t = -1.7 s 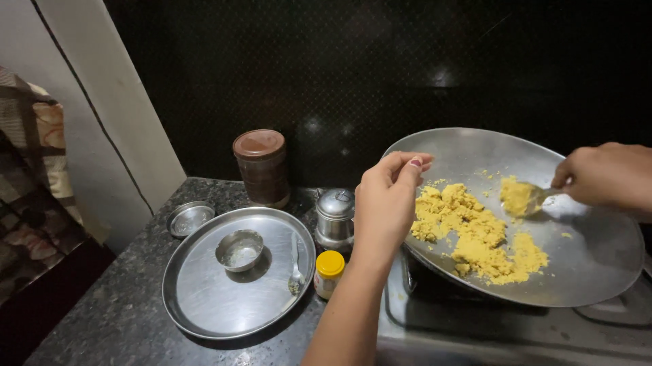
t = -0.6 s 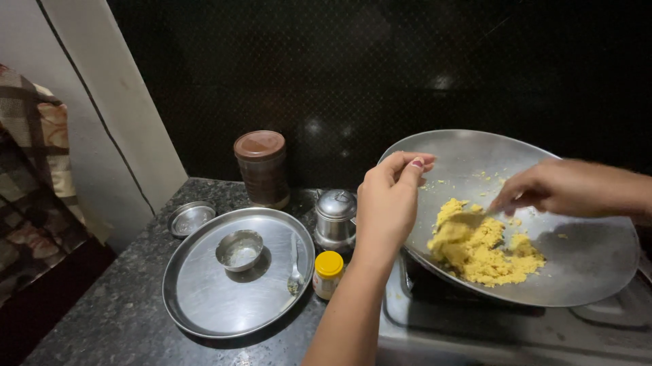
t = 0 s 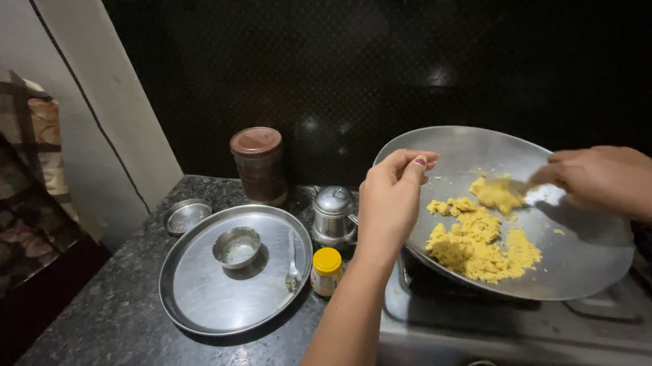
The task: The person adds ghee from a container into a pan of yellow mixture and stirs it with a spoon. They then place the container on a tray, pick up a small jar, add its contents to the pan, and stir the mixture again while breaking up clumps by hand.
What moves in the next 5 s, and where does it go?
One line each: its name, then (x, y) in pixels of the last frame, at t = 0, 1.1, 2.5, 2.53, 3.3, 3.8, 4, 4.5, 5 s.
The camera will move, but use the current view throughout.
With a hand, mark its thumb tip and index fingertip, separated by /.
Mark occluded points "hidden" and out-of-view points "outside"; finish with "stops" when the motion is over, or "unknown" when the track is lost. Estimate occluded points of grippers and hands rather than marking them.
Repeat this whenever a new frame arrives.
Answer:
metal stirring spoon: (515, 188) (503, 230) (478, 197) (480, 188) (539, 228) (473, 195) (475, 198) (474, 173) (516, 189)
left hand: (419, 158)/(431, 156) (416, 157)/(429, 153) (409, 157)/(422, 156) (410, 157)/(422, 155) (408, 155)/(422, 151) (401, 158)/(415, 155) (407, 156)/(420, 152) (412, 156)/(425, 152) (404, 155)/(417, 152)
right hand: (557, 201)/(537, 187) (531, 220)/(537, 218) (523, 185)/(503, 186) (521, 182)/(503, 181) (550, 226)/(544, 226) (505, 199)/(502, 207) (498, 201)/(503, 207) (499, 178)/(505, 178) (543, 190)/(548, 190)

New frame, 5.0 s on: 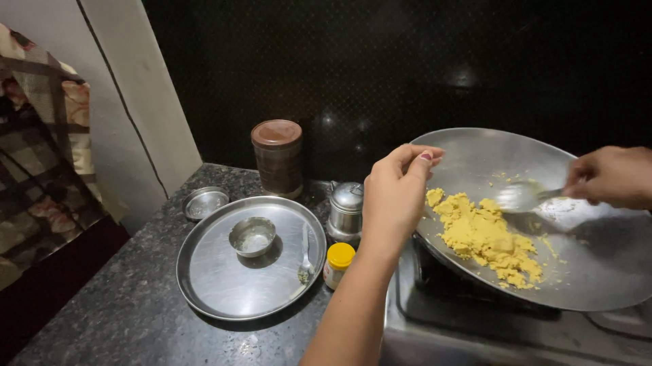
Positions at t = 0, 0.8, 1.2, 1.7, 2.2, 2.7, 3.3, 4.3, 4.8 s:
metal stirring spoon: (538, 195) (503, 174) (501, 177) (540, 200) (473, 234) (491, 211) (468, 208) (493, 203) (537, 234)
right hand: (566, 198)/(572, 198) (535, 181)/(525, 173) (534, 193)/(519, 185) (573, 195)/(557, 195) (498, 234)/(504, 243) (516, 213)/(520, 214) (491, 207)/(497, 208) (531, 200)/(518, 193) (554, 230)/(551, 227)

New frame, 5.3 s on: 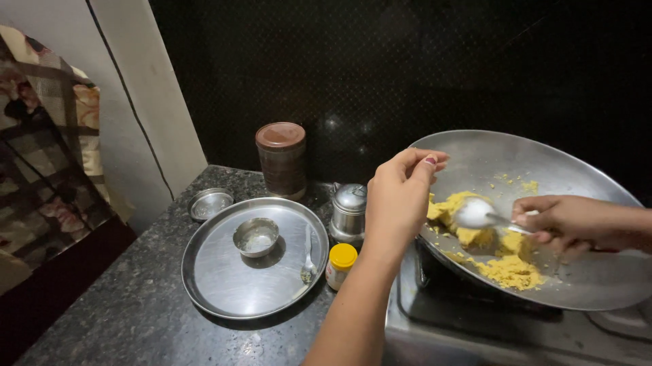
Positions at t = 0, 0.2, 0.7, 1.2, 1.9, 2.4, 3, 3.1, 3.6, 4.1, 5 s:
metal stirring spoon: (495, 219) (516, 196) (513, 229) (540, 263) (497, 225) (524, 195) (522, 256) (541, 225) (480, 244) (503, 241) (565, 198)
left hand: (427, 158)/(443, 156) (428, 158)/(442, 156) (433, 159)/(444, 157) (432, 156)/(447, 154) (429, 159)/(442, 157) (413, 153)/(427, 151) (409, 157)/(422, 155) (410, 157)/(426, 154) (415, 157)/(429, 155) (417, 157)/(431, 156) (429, 157)/(442, 155)
right hand: (530, 219)/(526, 226) (548, 203)/(547, 211) (543, 228)/(550, 228) (553, 259)/(561, 252) (522, 226)/(528, 226) (549, 207)/(556, 199) (562, 238)/(547, 240) (583, 221)/(563, 221) (512, 241)/(516, 251) (525, 238)/(535, 237) (581, 200)/(593, 193)

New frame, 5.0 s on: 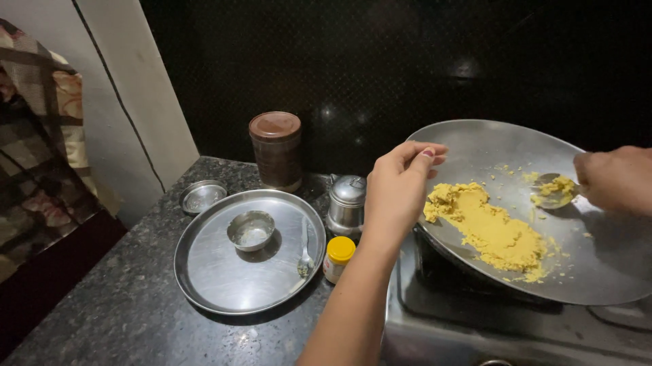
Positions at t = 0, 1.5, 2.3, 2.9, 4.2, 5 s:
metal stirring spoon: (562, 190) (488, 199) (556, 242) (505, 203) (475, 221) (523, 219)
left hand: (427, 150)/(441, 147) (430, 153)/(443, 151) (434, 151)/(446, 149) (431, 151)/(446, 149) (434, 156)/(449, 155) (454, 162)/(460, 160)
right hand: (579, 192)/(591, 186) (521, 202)/(508, 200) (568, 242)/(560, 239) (534, 207)/(531, 217) (512, 228)/(500, 226) (576, 185)/(574, 174)

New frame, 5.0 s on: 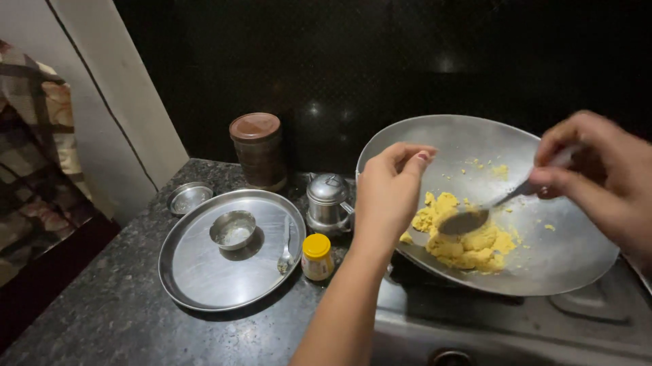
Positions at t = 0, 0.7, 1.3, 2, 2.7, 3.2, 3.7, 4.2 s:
metal stirring spoon: (493, 205) (496, 192) (494, 200) (503, 228) (495, 176) (509, 213) (475, 191) hidden
left hand: (422, 154)/(430, 151) (427, 167)/(435, 162) (428, 167)/(437, 162) (430, 166)/(441, 160) (434, 166)/(444, 160) (438, 166)/(448, 159) (440, 165)/(446, 158) (530, 155)/(524, 137)
right hand: (540, 171)/(539, 160) (519, 176)/(520, 174) (524, 170)/(521, 170) (549, 207)/(540, 207) (528, 164)/(526, 156) (556, 190)/(541, 190) (503, 185)/(493, 184) (492, 179)/(495, 181)

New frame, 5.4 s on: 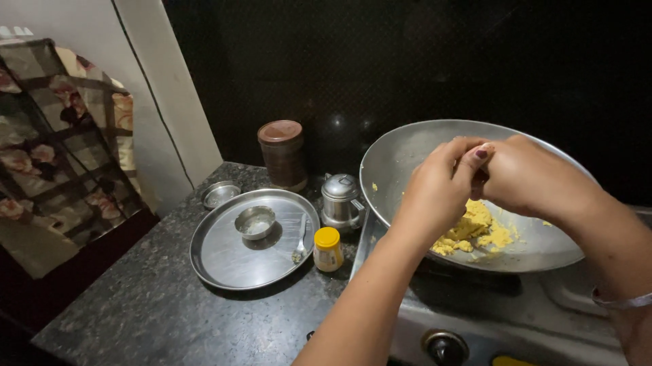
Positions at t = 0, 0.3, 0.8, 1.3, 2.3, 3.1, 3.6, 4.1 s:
metal stirring spoon: hidden (466, 206) (460, 206) (460, 205) (462, 205) (463, 205) (471, 202) (483, 172)
left hand: (485, 148)/(487, 145) (483, 147)/(487, 144) (477, 145)/(479, 146) (473, 145)/(479, 144) (476, 145)/(483, 145) (475, 147)/(481, 147) (469, 154)/(465, 144) (433, 141)/(434, 138)
right hand: (472, 184)/(478, 185) (472, 182)/(481, 186) (467, 180)/(477, 190) (472, 186)/(476, 188) (476, 183)/(478, 184) (479, 185)/(482, 186) (488, 185)/(480, 176) (534, 165)/(514, 166)

